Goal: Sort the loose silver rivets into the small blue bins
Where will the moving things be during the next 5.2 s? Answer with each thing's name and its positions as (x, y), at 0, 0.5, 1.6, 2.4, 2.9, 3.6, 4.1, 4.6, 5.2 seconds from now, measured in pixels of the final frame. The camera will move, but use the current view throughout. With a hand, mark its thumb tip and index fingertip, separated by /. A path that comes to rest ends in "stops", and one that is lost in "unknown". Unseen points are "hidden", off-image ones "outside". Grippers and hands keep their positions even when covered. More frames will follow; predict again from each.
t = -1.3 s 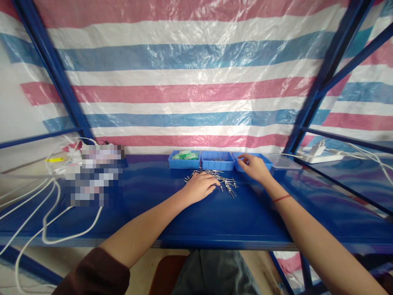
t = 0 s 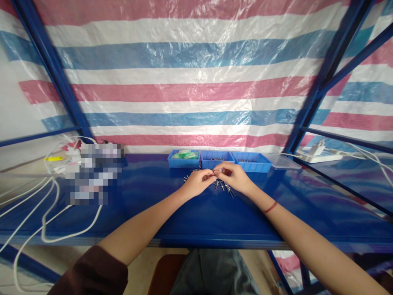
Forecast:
pile of silver rivets: (220, 184) (220, 184) (220, 184) (220, 184) (220, 184) (220, 184) (220, 184) (220, 184) (210, 178)
left hand: (216, 178)/(216, 179) (211, 172)/(210, 172) (209, 179)/(210, 179) (212, 181)/(212, 182) (215, 185)/(212, 184) (208, 171)/(213, 169) (215, 175)/(215, 176) (213, 174)/(211, 165) (210, 185)/(202, 173)
right hand: (215, 173)/(214, 173) (216, 172)/(213, 173) (218, 177)/(214, 178) (217, 178)/(214, 181) (217, 179)/(213, 181) (215, 171)/(214, 173) (213, 171)/(214, 172) (220, 165)/(220, 169) (221, 178)/(224, 165)

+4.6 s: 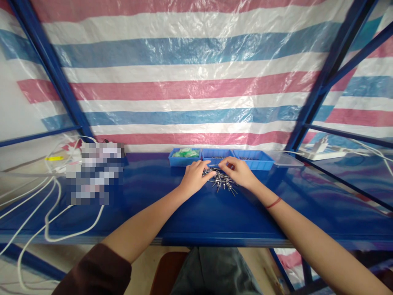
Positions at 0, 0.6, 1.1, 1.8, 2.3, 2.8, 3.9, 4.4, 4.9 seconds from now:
pile of silver rivets: (220, 180) (213, 177) (210, 178) (211, 174) (213, 178) (202, 179) (211, 183) stops
left hand: (214, 172)/(212, 164) (212, 184)/(204, 171) (210, 186)/(210, 173) (208, 174)/(207, 172) (208, 174)/(210, 173) (188, 159)/(192, 155) (189, 164)/(191, 156) stops
right hand: (221, 163)/(221, 167) (223, 176)/(225, 163) (213, 187)/(210, 175) (212, 173)/(208, 173) (214, 172)/(212, 173) (208, 170)/(204, 168) (209, 173)/(206, 176) (208, 171)/(202, 172) (209, 159)/(208, 157)

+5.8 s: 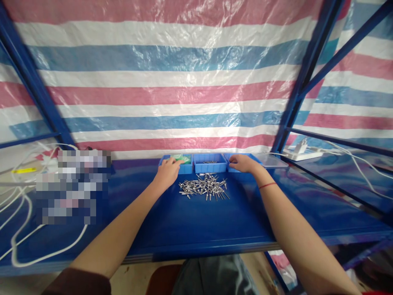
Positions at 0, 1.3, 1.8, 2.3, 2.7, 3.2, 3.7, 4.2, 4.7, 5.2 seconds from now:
silver rivet: hidden hidden hidden (207, 176) (201, 172) (201, 172) (200, 171) hidden hidden hidden
silver rivet: hidden hidden hidden (238, 202) (238, 202) (238, 202) (238, 202) (219, 202) (200, 174) (197, 168)
left hand: (179, 167)/(184, 162) (181, 170)/(184, 163) (204, 186)/(205, 178) (204, 184)/(205, 178) (201, 175)/(203, 179) (203, 176)/(205, 178) (198, 172)/(196, 172) (218, 204)/(218, 198) (201, 172)/(202, 176) (201, 171)/(203, 171)
right hand: (231, 165)/(229, 163) (231, 168)/(226, 160) (212, 181)/(208, 178) (211, 177)/(208, 178) (200, 170)/(200, 172) (200, 172)/(202, 175) (204, 169)/(202, 172) (236, 153)/(238, 147) (206, 168)/(201, 168) (201, 166)/(200, 168)

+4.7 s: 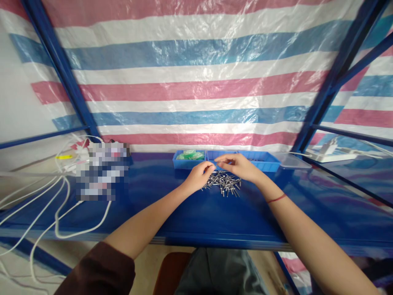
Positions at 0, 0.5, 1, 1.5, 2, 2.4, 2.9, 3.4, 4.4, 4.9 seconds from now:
silver rivet: (216, 168) (214, 162) (213, 161) (238, 153) hidden hidden hidden hidden hidden hidden
silver rivet: hidden hidden hidden hidden hidden hidden hidden (215, 164) (215, 158) (257, 148)
left hand: (215, 167)/(216, 171) (215, 165)/(217, 166) (212, 164)/(210, 163) (216, 170)/(216, 167) (224, 188)/(223, 183) (225, 191)/(221, 187) (216, 174)/(217, 176) (214, 165)/(215, 163) (211, 161)/(213, 160) (217, 178)/(218, 174)
right hand: (220, 163)/(215, 163) (216, 160)/(214, 163) (217, 162)/(214, 162) (238, 154)/(236, 159) (247, 154)/(249, 157) (235, 157)/(237, 162) (222, 169)/(219, 169) (214, 168)/(210, 170) (216, 160)/(218, 159) (251, 147)/(250, 146)

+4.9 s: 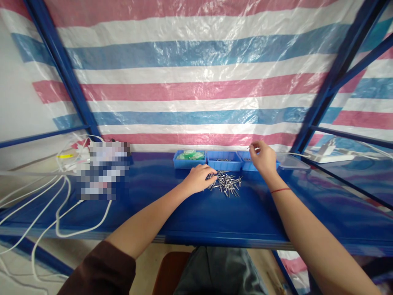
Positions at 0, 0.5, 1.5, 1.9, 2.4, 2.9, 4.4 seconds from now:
silver rivet: hidden hidden (213, 170) (215, 164) (215, 164) (215, 160) hidden
left hand: (217, 178)/(218, 174) (219, 183)/(218, 184) (216, 173)/(216, 175) (213, 166)/(213, 166) (213, 163)/(214, 163) (212, 163)/(214, 163) (222, 186)/(223, 185)
right hand: (251, 148)/(250, 146) (237, 155)/(237, 151) (216, 171)/(213, 172) (218, 164)/(216, 166) (212, 169)/(213, 172) (217, 161)/(218, 162) (224, 160)/(222, 159)

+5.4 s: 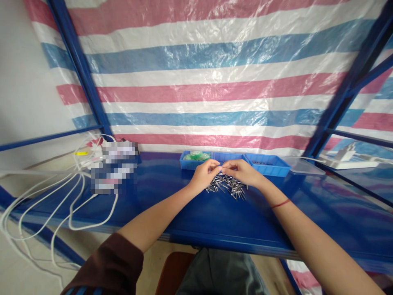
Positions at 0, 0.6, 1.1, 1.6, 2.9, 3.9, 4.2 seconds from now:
silver rivet: (221, 167) (220, 164) (220, 160) (252, 151) hidden hidden hidden
left hand: (220, 168)/(220, 166) (218, 163)/(217, 163) (217, 163)/(218, 161) (224, 180)/(224, 173) (223, 174)/(223, 176) (217, 162)/(218, 161) (218, 165)/(219, 166)
right hand: (221, 170)/(221, 173) (220, 166)/(220, 172) (224, 161)/(221, 160) (251, 150)/(251, 155) (226, 167)/(223, 167) (220, 166)/(219, 168) (223, 160)/(224, 164)

